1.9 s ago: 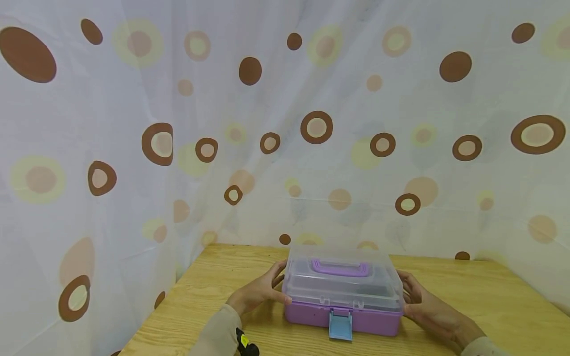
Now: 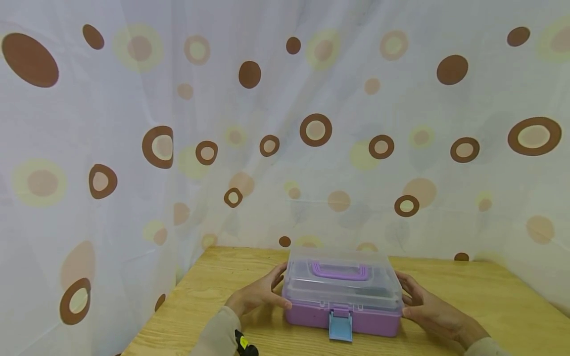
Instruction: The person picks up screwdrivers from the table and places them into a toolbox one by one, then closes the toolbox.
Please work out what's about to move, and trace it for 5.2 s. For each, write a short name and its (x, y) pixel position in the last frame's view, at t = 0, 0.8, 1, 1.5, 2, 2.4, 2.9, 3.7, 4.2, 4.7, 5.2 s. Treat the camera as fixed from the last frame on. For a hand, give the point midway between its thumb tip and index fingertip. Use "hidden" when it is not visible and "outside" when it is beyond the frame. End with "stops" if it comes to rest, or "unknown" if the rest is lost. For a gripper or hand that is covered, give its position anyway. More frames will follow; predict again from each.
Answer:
left hand: (299, 276) (313, 263) (325, 270) (331, 282) (331, 286) (330, 289) (330, 293) (334, 296) (335, 294) (335, 283) (336, 282)
right hand: (396, 284) (402, 275) (407, 273) (409, 284) (388, 304) (363, 323) (356, 331) (358, 322) stops

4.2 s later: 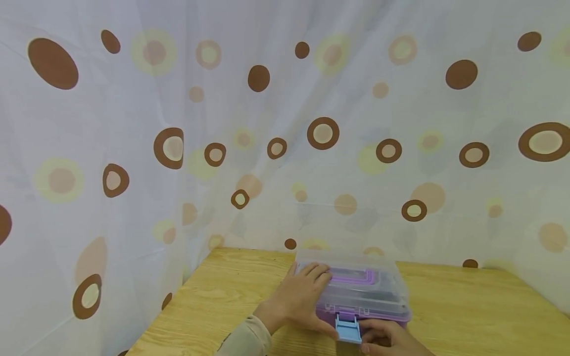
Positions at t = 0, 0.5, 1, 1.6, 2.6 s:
left hand: (341, 297) (341, 286) stops

